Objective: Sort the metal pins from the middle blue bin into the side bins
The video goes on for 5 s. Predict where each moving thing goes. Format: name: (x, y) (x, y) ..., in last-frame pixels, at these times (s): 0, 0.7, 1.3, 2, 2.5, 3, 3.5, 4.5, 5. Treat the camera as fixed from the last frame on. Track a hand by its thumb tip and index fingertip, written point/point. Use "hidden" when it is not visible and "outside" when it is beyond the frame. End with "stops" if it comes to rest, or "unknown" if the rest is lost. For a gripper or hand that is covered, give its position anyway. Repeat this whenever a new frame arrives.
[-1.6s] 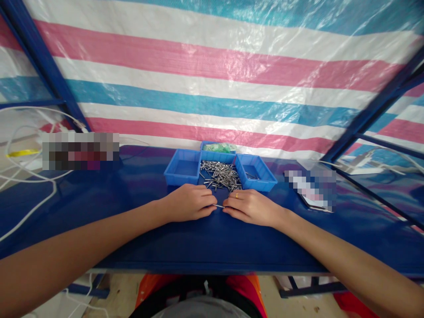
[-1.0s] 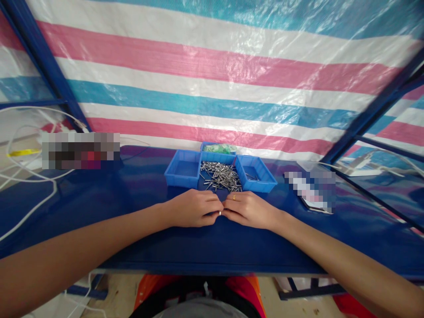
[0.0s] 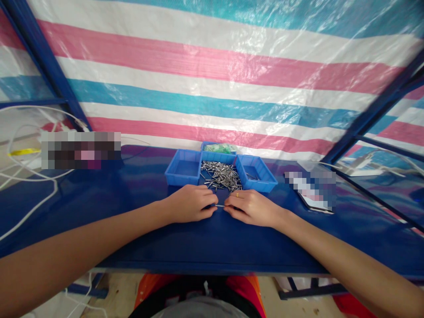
silver metal pin: (221, 206) (220, 205) (220, 205) (221, 203) (220, 207) (221, 205) (225, 215) (231, 202) (232, 203)
left hand: (216, 207)/(213, 206) (214, 207)/(212, 206) (214, 206)/(212, 205) (214, 204)/(214, 206) (215, 209)/(213, 209) (215, 207)/(213, 207) (223, 217)/(221, 215) (218, 214)/(228, 204) (217, 215)/(230, 205)

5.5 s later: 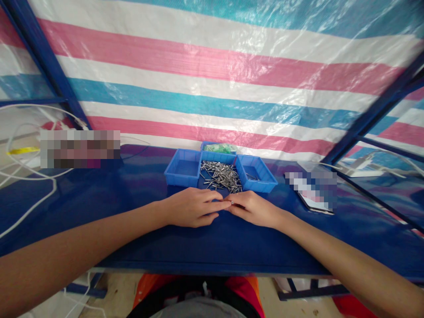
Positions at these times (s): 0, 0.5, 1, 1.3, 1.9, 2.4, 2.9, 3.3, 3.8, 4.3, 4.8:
silver metal pin: (231, 203) (230, 203) (230, 207) (226, 206) (222, 210) (222, 210) (222, 209) (224, 214) (225, 214) (224, 211) (221, 207)
left hand: (215, 216)/(230, 206) (216, 215)/(230, 205) (218, 214)/(228, 206) (218, 210)/(222, 207) (217, 212)/(216, 210) (218, 212)/(218, 212) (221, 212)/(221, 211) (225, 217)/(224, 217) (225, 218)/(224, 216) (223, 213)/(223, 213) (217, 211)/(216, 212)
right hand: (226, 208)/(227, 212) (226, 208)/(227, 213) (228, 209)/(231, 213) (227, 209)/(230, 211) (228, 212)/(228, 214) (229, 212)/(229, 214) (227, 212)/(227, 216) (224, 214)/(225, 220) (223, 216)/(225, 220) (222, 215)/(224, 219) (228, 209)/(225, 209)

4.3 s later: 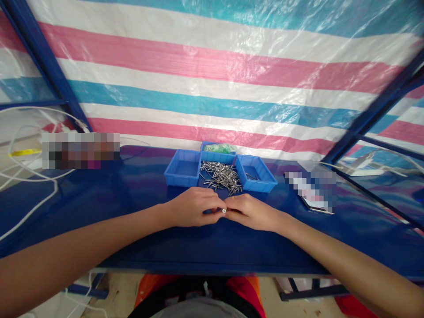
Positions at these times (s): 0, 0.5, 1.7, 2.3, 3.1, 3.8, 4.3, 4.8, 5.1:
silver metal pin: (224, 211) (220, 207) (222, 204) (207, 182) hidden hidden hidden hidden hidden
left hand: (223, 213)/(223, 213) (217, 211)/(216, 212) (219, 205)/(223, 205) (205, 184)/(201, 185) (210, 211)/(207, 212) (216, 211)/(215, 208) (211, 205)/(208, 206) (211, 206)/(207, 208) (212, 208)/(209, 210)
right hand: (221, 215)/(223, 219) (228, 209)/(225, 209) (225, 208)/(223, 210) (228, 203)/(222, 199) (232, 200)/(228, 201) (226, 209)/(225, 214) (229, 211)/(223, 207) (229, 207)/(224, 205) (224, 210)/(223, 208)

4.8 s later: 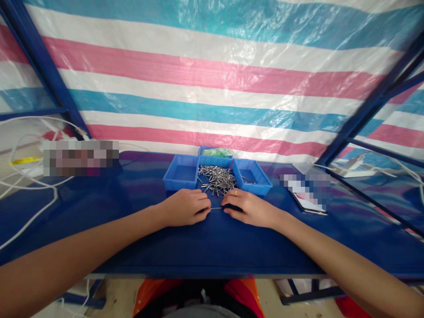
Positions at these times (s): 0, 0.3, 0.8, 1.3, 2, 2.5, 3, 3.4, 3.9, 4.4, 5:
silver metal pin: (216, 208) (216, 210) (217, 211) (216, 211) (218, 213) (217, 217) (219, 210) (218, 211) (220, 214) (211, 209) (218, 209)
left hand: (209, 210)/(205, 211) (210, 212)/(207, 213) (209, 213)/(204, 214) (209, 210)/(207, 212) (218, 217)/(216, 215) (215, 219)/(216, 221) (212, 211)/(211, 213) (210, 211)/(207, 213) (218, 216)/(219, 215) (209, 213)/(213, 213) (213, 213)/(209, 213)
right hand: (226, 210)/(221, 208) (221, 214)/(220, 212) (225, 212)/(225, 215) (224, 213)/(225, 216) (220, 217)/(222, 220) (220, 218)/(220, 220) (223, 215)/(223, 217) (226, 214)/(227, 218) (221, 217)/(225, 221) (221, 217)/(220, 217) (223, 212)/(225, 217)

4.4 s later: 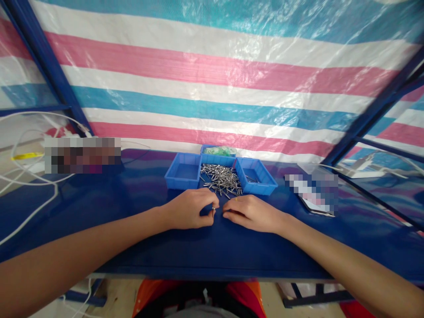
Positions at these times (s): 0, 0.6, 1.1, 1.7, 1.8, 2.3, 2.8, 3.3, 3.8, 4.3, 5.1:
silver metal pin: (214, 208) (221, 209) (221, 207) (223, 214) (222, 214) (225, 211) (230, 207) (222, 207) stops
left hand: (212, 213)/(216, 212) (216, 212)/(212, 213) (214, 207)/(211, 209) (218, 212)/(218, 214) (218, 214)/(218, 215) (218, 215)/(223, 212) (216, 224)/(231, 213) (217, 211)/(216, 210) (215, 211)/(214, 211) (216, 211)/(216, 213) (209, 211)/(207, 214)
right hand: (225, 216)/(223, 217) (227, 212)/(228, 217) (228, 211)/(230, 216) (227, 218)/(226, 220) (226, 216)/(225, 218) (228, 212)/(226, 215) (229, 209)/(226, 213) (228, 210)/(230, 215) (228, 213)/(227, 214) (229, 218)/(221, 214) (227, 213)/(226, 209)

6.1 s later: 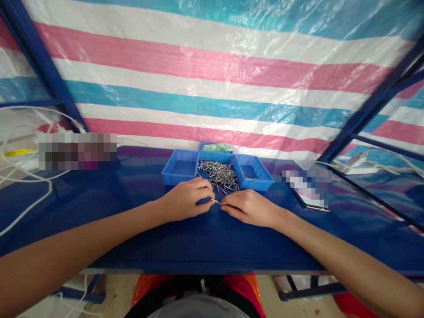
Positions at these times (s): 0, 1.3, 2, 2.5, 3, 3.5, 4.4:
silver metal pin: (217, 202) (246, 170) (250, 172) hidden hidden hidden hidden
silver metal pin: hidden (225, 192) (225, 192) (225, 192) (225, 192) (226, 193) (221, 201)
left hand: (213, 201)/(212, 202) (206, 200)/(205, 198) (204, 197)/(202, 197) (204, 198)/(206, 195) (204, 198)/(205, 194) (205, 199)/(203, 200) (210, 201)/(207, 203)
right hand: (223, 209)/(223, 211) (249, 171)/(248, 171) (252, 171)/(253, 173) (237, 191)/(231, 189) (231, 202)/(226, 202) (231, 202)/(226, 202) (226, 206)/(221, 203)

